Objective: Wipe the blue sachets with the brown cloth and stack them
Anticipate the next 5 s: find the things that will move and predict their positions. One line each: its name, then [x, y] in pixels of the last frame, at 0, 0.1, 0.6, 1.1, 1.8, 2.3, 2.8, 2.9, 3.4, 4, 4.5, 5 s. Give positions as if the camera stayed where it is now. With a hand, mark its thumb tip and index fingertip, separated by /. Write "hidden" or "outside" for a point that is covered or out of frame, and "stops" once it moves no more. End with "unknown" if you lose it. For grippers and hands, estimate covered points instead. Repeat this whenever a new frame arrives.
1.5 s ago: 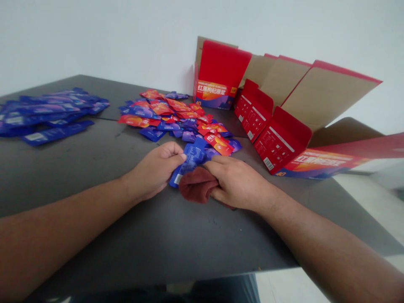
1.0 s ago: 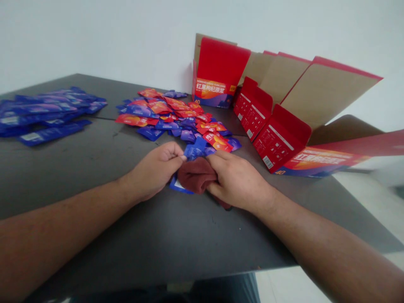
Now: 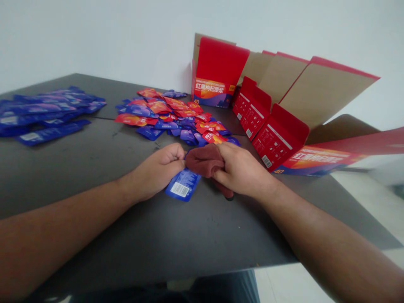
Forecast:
brown cloth: [206, 162] [208, 159] [212, 154] [201, 171] [195, 179] [192, 181] [187, 196] [189, 192] [195, 177] [202, 169] [211, 155] [204, 165]
blue sachet: [187, 176] [187, 175] [189, 173] [184, 179] [188, 160] [188, 161] [188, 165] [188, 165] [188, 159] [182, 179] [187, 173] [183, 177]
right hand: [215, 167]/[209, 157] [215, 165]/[208, 153] [216, 162]/[209, 151] [209, 177]/[209, 170] [205, 183]/[204, 176] [204, 184]/[202, 177] [201, 192]/[198, 183] [201, 190]/[199, 181] [204, 182]/[204, 174] [213, 170]/[210, 165] [214, 162]/[208, 151] [211, 174]/[208, 166]

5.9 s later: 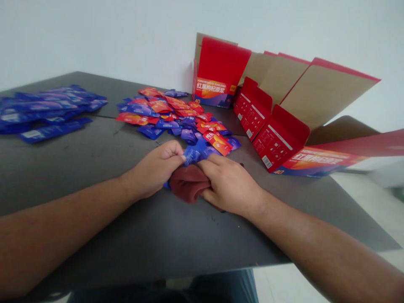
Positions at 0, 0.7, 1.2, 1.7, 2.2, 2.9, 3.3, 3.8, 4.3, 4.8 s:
brown cloth: [190, 183] [197, 175] [205, 161] [207, 160] [208, 159] [195, 179] [194, 180] [196, 178] [189, 193] [209, 159]
blue sachet: [189, 161] [189, 158] [185, 176] [185, 175] [186, 174] [192, 158] [191, 158] [191, 157] [189, 161] [187, 175]
right hand: [201, 186]/[200, 178] [205, 182]/[204, 174] [213, 168]/[212, 163] [215, 165]/[208, 155] [214, 168]/[209, 158] [206, 183]/[205, 176] [205, 184]/[204, 176] [205, 183]/[204, 176] [203, 188]/[201, 180] [216, 166]/[214, 159]

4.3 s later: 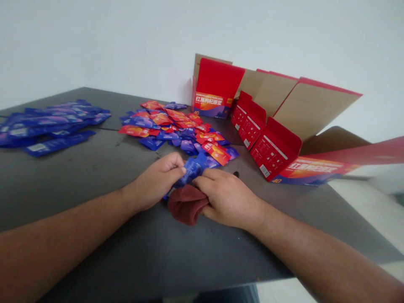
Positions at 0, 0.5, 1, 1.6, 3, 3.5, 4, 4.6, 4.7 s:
brown cloth: [188, 205] [208, 170] [205, 175] [202, 178] [199, 189] [200, 188] [199, 190] [197, 192] [196, 192]
blue sachet: [189, 173] [186, 186] [183, 190] [182, 188] outside outside outside stops
red and orange sachet: [134, 131] [134, 131] [134, 131] [134, 131] [134, 131] [134, 131] [134, 131] [127, 132] [125, 132]
left hand: [186, 169]/[181, 173] [186, 172]/[182, 173] [187, 172]/[182, 175] [185, 169]/[180, 171] outside outside outside [143, 145]/[146, 144] [151, 144]/[154, 141]
right hand: [202, 199]/[200, 191] [215, 177]/[213, 170] [213, 178]/[208, 169] [209, 186]/[208, 178] [207, 195]/[199, 188] [206, 195]/[199, 186] [207, 196]/[200, 188] [206, 196]/[203, 190] [206, 196]/[204, 189]

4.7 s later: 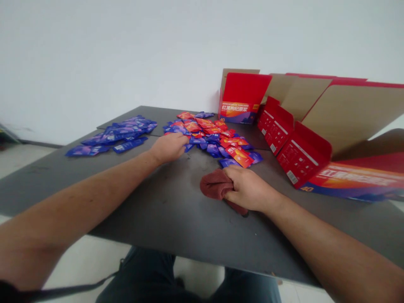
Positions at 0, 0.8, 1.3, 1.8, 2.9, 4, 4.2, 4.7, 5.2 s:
brown cloth: [218, 186] [218, 186] [217, 186] hidden [233, 163] [221, 179] [227, 170] [222, 176] [222, 177]
blue sachet: [178, 130] [177, 126] [193, 136] [211, 148] [214, 181] [208, 190] [211, 184] [209, 189] [208, 188]
red and orange sachet: [168, 138] [161, 139] [160, 141] stops
left hand: [185, 146]/[187, 145] [195, 139]/[194, 140] [186, 139]/[185, 138] [206, 159]/[201, 158] [208, 174]/[204, 175] stops

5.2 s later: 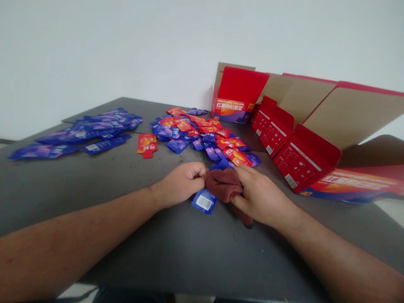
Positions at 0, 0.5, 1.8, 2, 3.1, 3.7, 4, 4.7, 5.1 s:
brown cloth: [224, 185] [229, 178] [227, 182] [225, 184] [226, 182] [226, 181] [229, 178] [231, 175] [227, 180]
blue sachet: [206, 197] [209, 191] [207, 195] [207, 196] [207, 194] [207, 193] [209, 190] [210, 188] [208, 194]
right hand: [231, 190]/[231, 184] [232, 186]/[231, 178] [232, 189]/[231, 181] [232, 189]/[232, 181] [232, 189]/[231, 180] [232, 188]/[232, 179] [233, 186]/[232, 177] [233, 184]/[230, 175] [232, 187]/[228, 175]

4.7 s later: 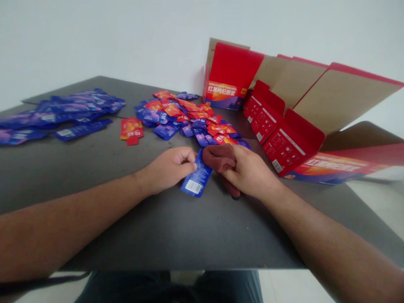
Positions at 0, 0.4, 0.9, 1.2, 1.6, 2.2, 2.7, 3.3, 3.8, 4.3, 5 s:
brown cloth: [220, 160] [217, 165] [214, 168] [214, 168] [213, 171] [218, 163] [214, 169] [218, 162] [216, 167] [215, 167] [209, 179]
blue sachet: [199, 173] [197, 179] [195, 182] [194, 183] [194, 183] [198, 177] [195, 182] [198, 176] [195, 181] [195, 181] [192, 182]
right hand: [223, 169]/[220, 160] [222, 172]/[217, 161] [221, 174]/[219, 166] [221, 175]/[219, 166] [221, 175]/[218, 167] [222, 171]/[219, 161] [221, 175]/[219, 167] [221, 170]/[220, 162] [221, 174]/[218, 166] [220, 174]/[219, 166] [219, 183]/[217, 177]

